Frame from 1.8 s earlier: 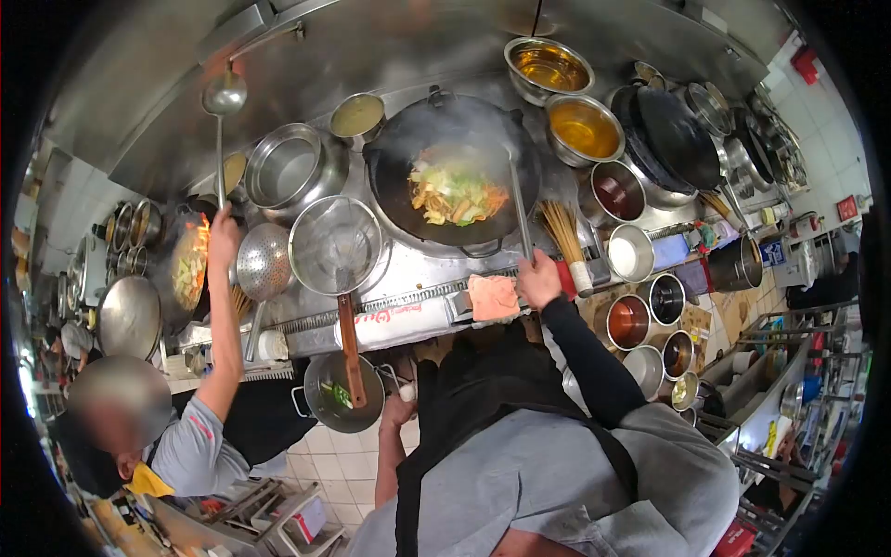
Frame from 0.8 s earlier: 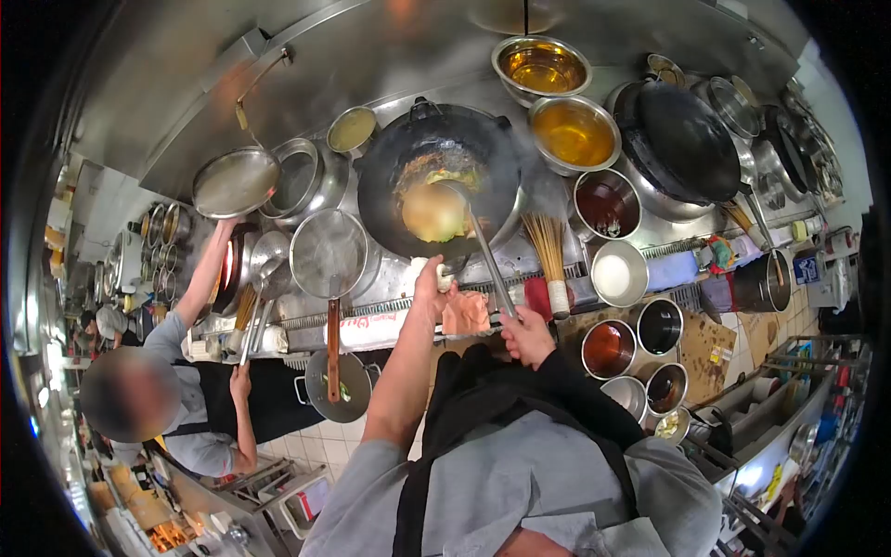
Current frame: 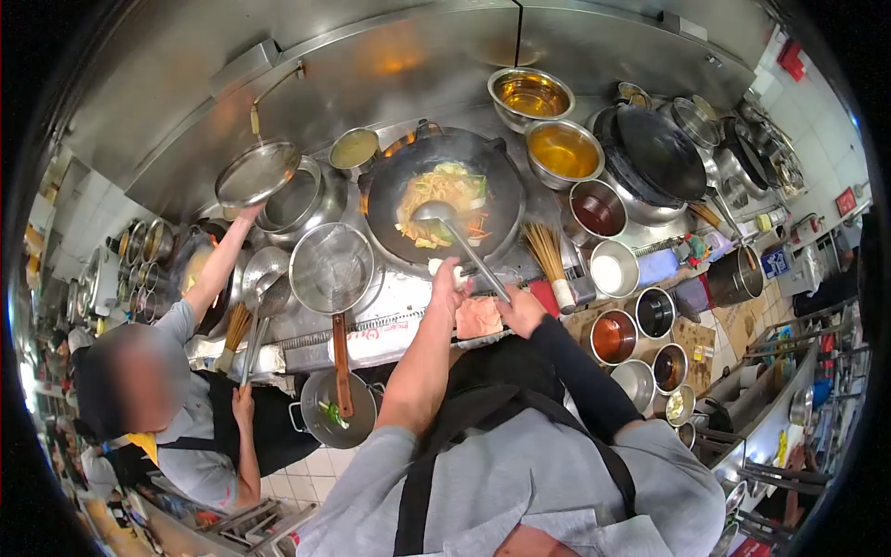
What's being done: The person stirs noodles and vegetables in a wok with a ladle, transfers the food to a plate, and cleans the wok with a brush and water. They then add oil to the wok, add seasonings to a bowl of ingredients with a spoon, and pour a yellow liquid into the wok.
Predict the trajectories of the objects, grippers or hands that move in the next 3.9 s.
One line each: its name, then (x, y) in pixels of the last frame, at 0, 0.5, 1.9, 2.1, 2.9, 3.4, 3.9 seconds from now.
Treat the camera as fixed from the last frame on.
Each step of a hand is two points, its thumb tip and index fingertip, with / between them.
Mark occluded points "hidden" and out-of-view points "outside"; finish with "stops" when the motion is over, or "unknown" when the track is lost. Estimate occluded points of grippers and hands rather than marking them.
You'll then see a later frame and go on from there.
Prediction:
large black wok: (444, 196) (445, 218) (442, 200) (442, 204) (443, 224) (447, 228) (446, 211)
long-handled steel ladle: (468, 251) (495, 264) (492, 224) (492, 203) (508, 263) (503, 264) (520, 269)
folded white cloth: (445, 269) (446, 296) (442, 272) (442, 272) (439, 283) stops
left hand: (456, 255)/(457, 260) (455, 288)/(458, 289) (455, 263)/(454, 267) (455, 264)/(455, 267) (451, 270)/(455, 273) (451, 275)/(455, 279) (445, 272)/(448, 276)
right hand: (501, 304)/(502, 292) (542, 309)/(540, 304) (497, 275)/(502, 276) (489, 248)/(493, 244) (574, 318)/(563, 305) (564, 316)/(558, 304) (585, 317)/(577, 298)

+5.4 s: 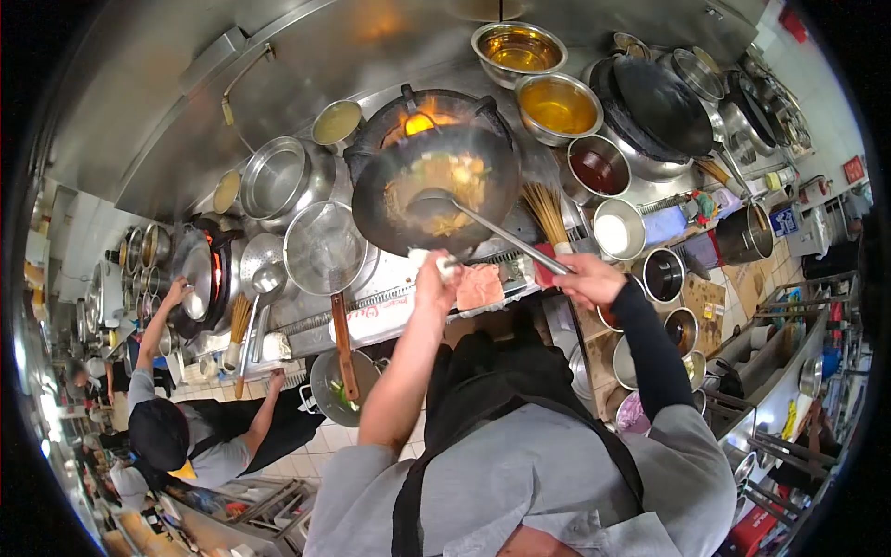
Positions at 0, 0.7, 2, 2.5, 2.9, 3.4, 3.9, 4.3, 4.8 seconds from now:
large black wok: (436, 191) (438, 199) (430, 169) (434, 188) (434, 191) (431, 177) (432, 166) (429, 167) (430, 194)
long-handled steel ladle: (493, 228) (483, 217) (470, 214) (488, 216) (495, 227) (522, 231) (470, 188) (440, 209) (485, 243)
folded white cloth: (432, 262) (447, 297) (433, 241) (445, 273) (425, 254) (428, 255) (433, 245) (432, 243) (428, 262)
left hand: (444, 254)/(448, 255) (472, 292)/(474, 294) (444, 234)/(445, 240) (458, 265)/(461, 267) (436, 244)/(440, 246) (440, 247)/(442, 251) (444, 236)/(446, 239) (443, 231)/(445, 236) (441, 256)/(445, 256)
right hand: (557, 281)/(554, 281) (542, 277)/(537, 257) (540, 256)/(537, 240) (544, 273)/(542, 265) (569, 279)/(561, 268) (597, 278)/(589, 257) (486, 241)/(487, 242) (495, 254)/(490, 242) (547, 300)/(541, 287)

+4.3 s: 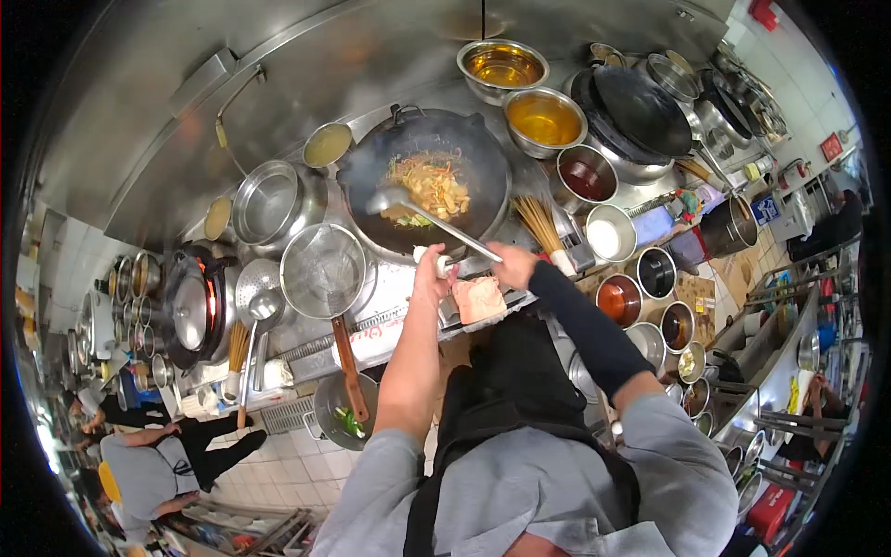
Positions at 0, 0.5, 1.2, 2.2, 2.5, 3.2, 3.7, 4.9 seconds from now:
large black wok: (426, 184) (431, 210) (435, 220) (453, 222) (463, 251) (447, 261) (444, 264) (561, 514)
long-handled steel ladle: (440, 224) (491, 253) (480, 228) (513, 238) (528, 285) (477, 327) (469, 340) outside
folded white cloth: (433, 259) (433, 277) (452, 314) (456, 324) (452, 346) (428, 348) (418, 346) (475, 525)
left hand: (443, 246)/(445, 252) (445, 270)/(448, 270) (473, 309)/(476, 307) (471, 322)/(469, 322) (464, 340)/(466, 342) (439, 342)/(441, 342) (432, 342)/(433, 345) (479, 531)/(481, 530)
right hand: (497, 264)/(491, 254) (555, 303)/(547, 291) (537, 286)/(532, 265) (532, 293)/(525, 288) (559, 312)/(547, 316) (499, 385)/(484, 374) (482, 405)/(471, 389) outside

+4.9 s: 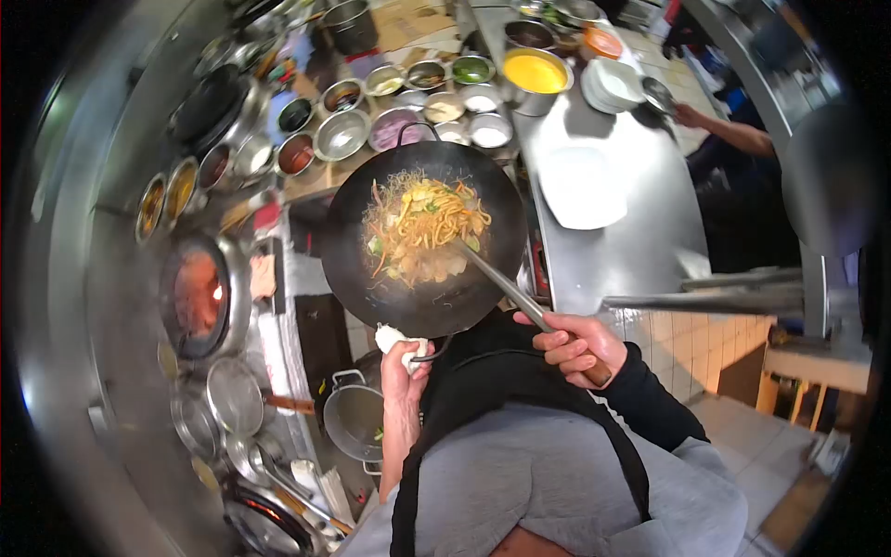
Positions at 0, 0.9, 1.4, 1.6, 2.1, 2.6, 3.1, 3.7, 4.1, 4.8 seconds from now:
large black wok: (425, 238) (476, 205) (466, 206) (464, 210) (434, 187) (369, 236) (392, 291) (435, 253) (455, 240) (440, 259)
long-handled steel ladle: (496, 277) (631, 240) (630, 184) (644, 188) (517, 209) (487, 209) (417, 295) (524, 284) (645, 238) (635, 217)
folded white cloth: (398, 345) (426, 329) (418, 314) (415, 315) (386, 287) (348, 341) (372, 381) (388, 350) (393, 340) (383, 356)
left hand: (411, 344)/(418, 340) (440, 324)/(452, 329) (432, 308)/(446, 319) (428, 314)/(439, 321) (398, 282)/(405, 286) (362, 336)/(370, 339) (383, 376)/(391, 377) (401, 348)/(408, 353) (409, 339)/(417, 347) (399, 356)/(409, 361)
right hand: (550, 313)/(523, 316) (615, 305)/(615, 294) (624, 256)/(640, 233) (627, 251)/(627, 238) (556, 329)/(558, 304) (524, 311)/(532, 280) (459, 328)/(446, 336) (578, 354)/(549, 353) (653, 316)/(636, 307) (616, 288)/(627, 274)

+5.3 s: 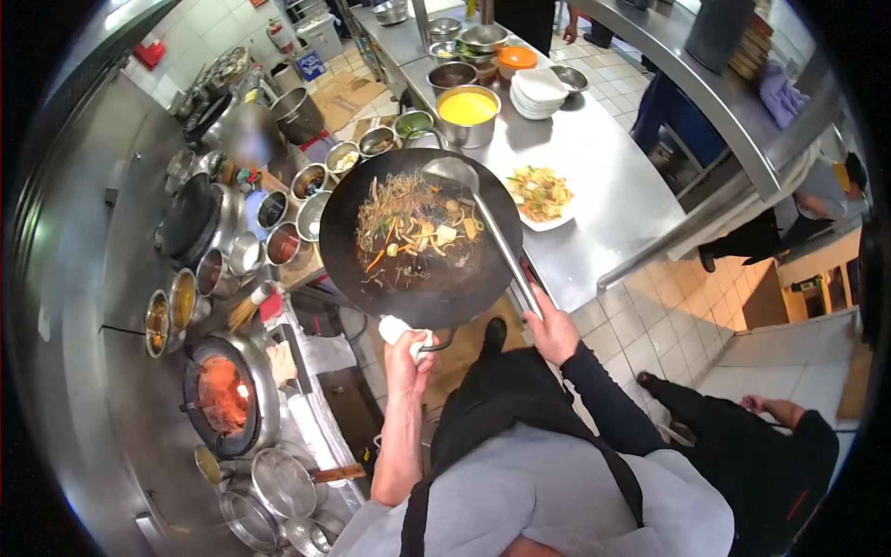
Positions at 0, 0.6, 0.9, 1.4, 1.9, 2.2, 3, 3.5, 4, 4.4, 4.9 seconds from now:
large black wok: (420, 238) (375, 193) (399, 163) (456, 118) (490, 116) (490, 112) (476, 107) (438, 97) (291, 205) (219, 361) (248, 411)
long-handled steel ladle: (496, 234) (443, 218) (429, 146) (500, 124) (545, 146) (548, 204) (544, 199) (580, 233) (587, 225) (433, 187) (196, 294)
folded white cloth: (404, 336) (349, 257) (355, 217) (383, 146) (411, 133) (417, 128) (414, 133) (390, 137) (278, 262) (227, 396) (252, 442)
left hand: (418, 334)/(424, 336) (362, 256)/(363, 258) (366, 221)/(368, 219) (393, 151)/(396, 153) (421, 143)/(422, 144) (425, 134)/(426, 139) (426, 141)/(427, 141) (405, 139)/(406, 146) (282, 249)/(298, 253) (225, 383)/(233, 392) (249, 432)/(251, 433)
right hand: (531, 310)/(539, 279) (520, 254)/(505, 226) (476, 206)/(474, 182) (507, 189)/(519, 169) (537, 217)/(554, 198) (581, 291)/(586, 261) (551, 272)/(562, 250) (574, 314)/(586, 299) (578, 296)/(576, 298) (464, 271)/(468, 270) (262, 301)/(252, 289)

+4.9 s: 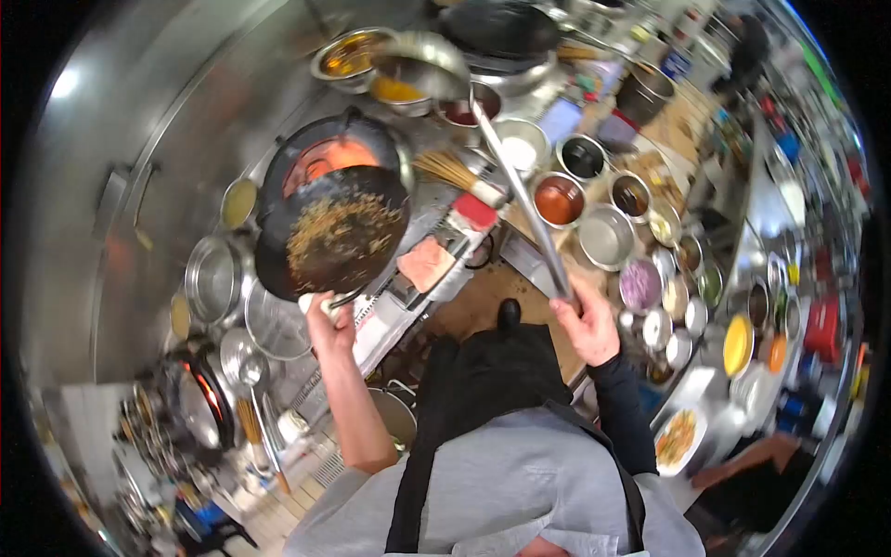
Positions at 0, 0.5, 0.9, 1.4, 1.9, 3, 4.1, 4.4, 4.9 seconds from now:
large black wok: (333, 234) (330, 189) stops
long-handled steel ladle: (498, 157) (340, 123) (246, 179) (246, 199) (223, 274) (313, 140) (221, 264) (210, 289) (209, 246)
folded white cloth: (316, 304) (365, 238) (376, 276) (517, 424) (410, 426) (415, 420) (423, 450) (467, 470) (384, 461)
left hand: (327, 293)/(327, 295) (369, 228)/(376, 229) (383, 263)/(389, 269) (517, 408)/(522, 412) (409, 415)/(408, 420) (422, 405)/(423, 411) (425, 438)/(425, 441) (476, 457)/(472, 458) (377, 453)/(380, 452)
right hand: (557, 304)/(561, 272) (414, 172)/(410, 169) (284, 192)/(283, 178) (261, 206)/(265, 200) (230, 263)/(237, 268) (340, 129)/(341, 139) (256, 281)/(256, 273) (219, 301)/(221, 297) (237, 242)/(238, 250)

